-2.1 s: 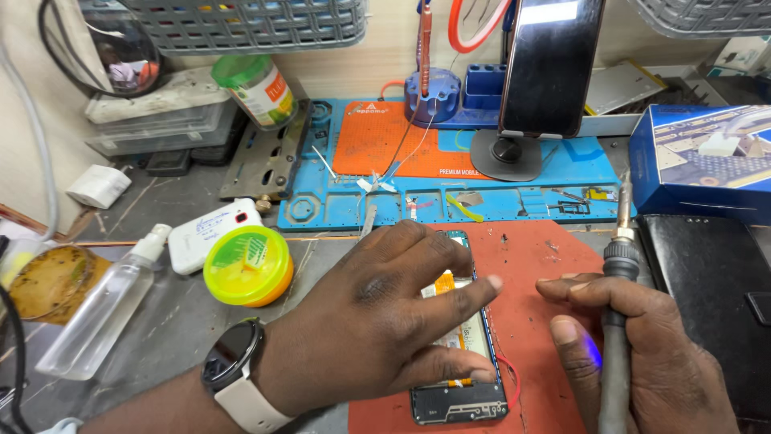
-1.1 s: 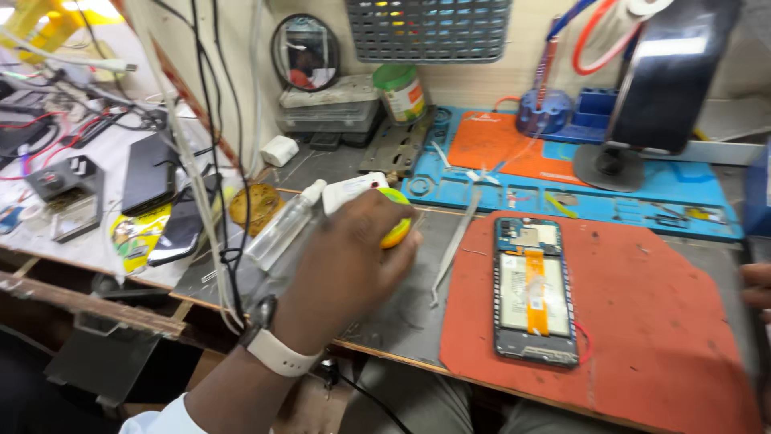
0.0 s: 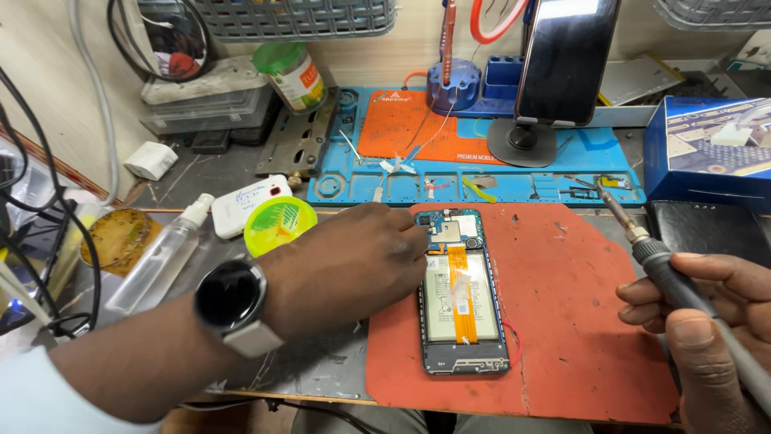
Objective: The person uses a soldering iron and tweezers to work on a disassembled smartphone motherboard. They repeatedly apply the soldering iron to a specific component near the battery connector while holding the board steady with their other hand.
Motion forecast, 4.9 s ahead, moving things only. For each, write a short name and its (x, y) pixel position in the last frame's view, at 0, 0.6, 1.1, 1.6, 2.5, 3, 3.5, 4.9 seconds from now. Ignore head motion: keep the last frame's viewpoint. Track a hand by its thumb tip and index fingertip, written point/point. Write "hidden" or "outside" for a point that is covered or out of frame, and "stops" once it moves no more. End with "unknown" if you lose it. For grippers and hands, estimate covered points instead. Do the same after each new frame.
soldering iron: (659, 265) (671, 259) (615, 186) (589, 184) (644, 318) (616, 321) stops
thin silver solder wire: (441, 128) (463, 124) (473, 130) (471, 135) (462, 134) stops
left hand: (392, 281)/(388, 275) (454, 191)/(452, 181) (491, 236)/(488, 211) (492, 248)/(492, 225) (485, 248)/(482, 242) stops
right hand: (682, 305)/(691, 264) (701, 288)/(710, 253) (549, 268)/(612, 200) (537, 254)/(577, 199) (700, 315)/(692, 313) (663, 320)/(666, 311) (670, 309)/(666, 308) (674, 311)/(665, 311)

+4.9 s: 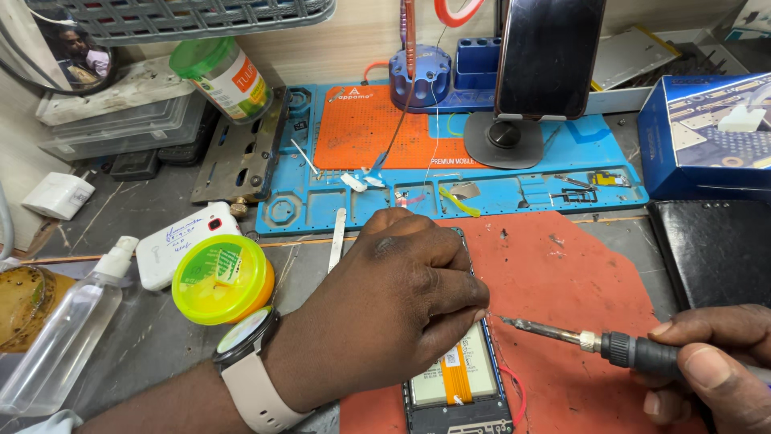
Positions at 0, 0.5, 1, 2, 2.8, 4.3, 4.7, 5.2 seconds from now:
right hand: (696, 342)/(682, 335) (696, 344)/(677, 331) (699, 341)/(679, 330) (710, 342)/(684, 341) (705, 340)/(676, 331) (714, 340)/(683, 333) stops

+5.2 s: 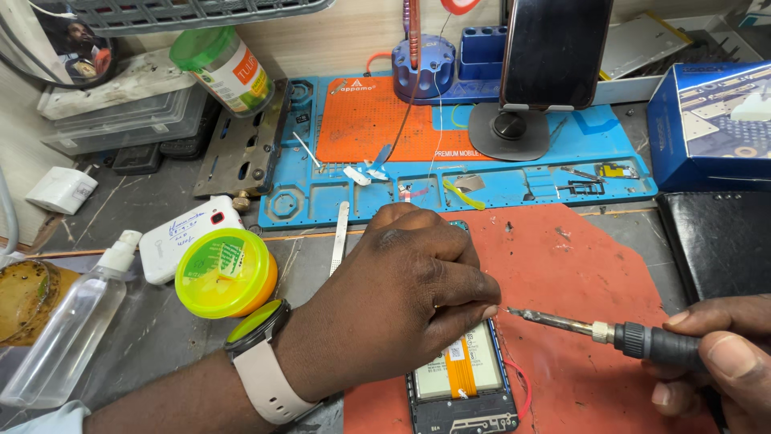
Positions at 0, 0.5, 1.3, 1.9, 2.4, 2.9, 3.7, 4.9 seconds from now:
thin silver solder wire: (440, 133) (440, 132) (440, 133) (441, 132) (440, 131) (438, 131) (432, 127) (421, 128)
left hand: (486, 315)/(484, 303) (486, 317)/(485, 305) (486, 318)/(485, 305) (486, 315)/(485, 303) (484, 311)/(482, 300) (481, 309)/(479, 298) (459, 263)/(456, 241) (382, 212)/(378, 206)

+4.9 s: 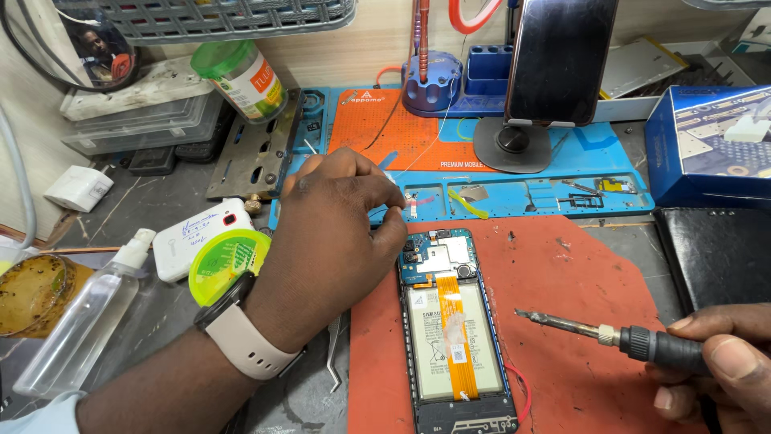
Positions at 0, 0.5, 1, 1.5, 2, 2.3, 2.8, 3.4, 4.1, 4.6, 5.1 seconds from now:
soldering iron: (652, 347) (650, 347) (653, 347) (655, 345) (649, 338) (652, 336) (655, 337) (648, 349) (658, 345) (664, 342) (599, 266)
left hand: (395, 218)/(392, 212) (382, 216)/(382, 208) (374, 217)/(374, 209) (377, 229)/(382, 202) (493, 345)/(463, 313) (500, 349)/(467, 333) (472, 323)/(453, 325) (454, 319)/(435, 313) (436, 308)/(424, 298) (438, 312)/(421, 309) (434, 307)/(424, 294)
right hand: (723, 336)/(690, 332) (722, 338)/(692, 331) (722, 337)/(691, 332) (724, 334)/(693, 327) (719, 327)/(691, 326) (723, 329)/(694, 327) (730, 332)/(700, 331) (713, 350)/(692, 343) unknown

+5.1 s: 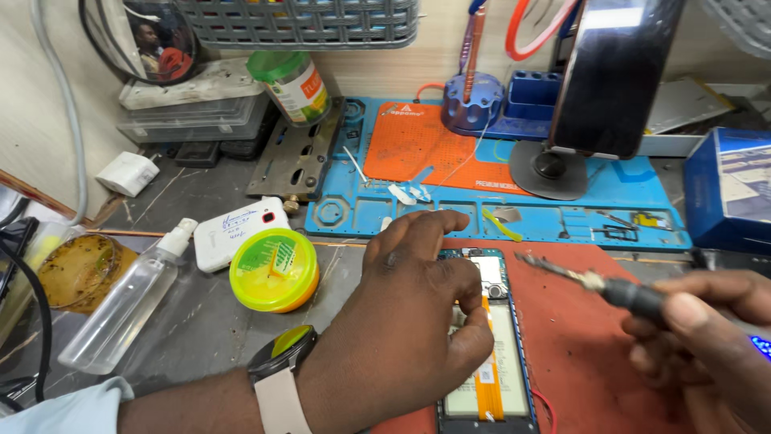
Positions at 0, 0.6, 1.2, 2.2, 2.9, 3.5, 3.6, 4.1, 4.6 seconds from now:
soldering iron: (632, 298) (631, 346) stops
right hand: (688, 307)/(680, 298) (691, 333)/(672, 329) (690, 339)/(668, 334) (693, 336)/(670, 332) (686, 333)/(664, 326) stops

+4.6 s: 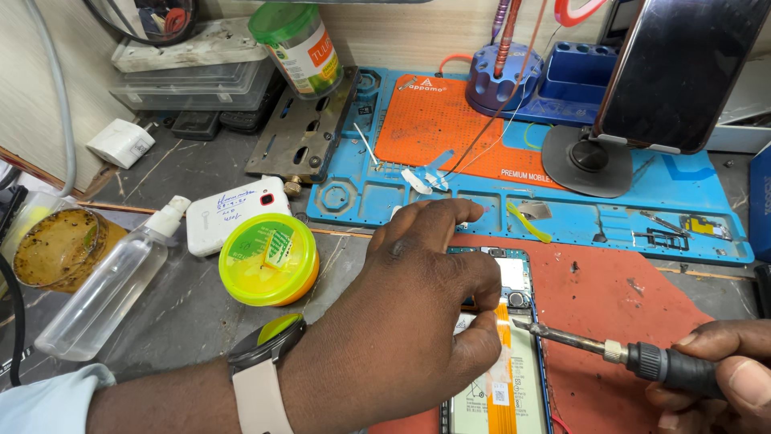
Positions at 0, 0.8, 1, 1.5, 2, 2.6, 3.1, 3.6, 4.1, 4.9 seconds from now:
left hand: (486, 334)/(477, 313) (495, 334)/(493, 319) (493, 332)/(493, 319) (498, 332)/(501, 313) (501, 334)/(502, 316) (500, 335)/(500, 314) (497, 323)/(490, 311) (495, 322)/(488, 311) (477, 310)/(479, 293) (513, 327)/(487, 317)
right hand: (725, 351)/(696, 343) (731, 353)/(702, 342) (729, 354)/(699, 343) (731, 355)/(698, 343) (733, 356)/(697, 343) (737, 357)/(699, 342) (738, 355)/(697, 340) (740, 357)/(700, 342) (739, 354)/(702, 343) (736, 352)/(700, 342)

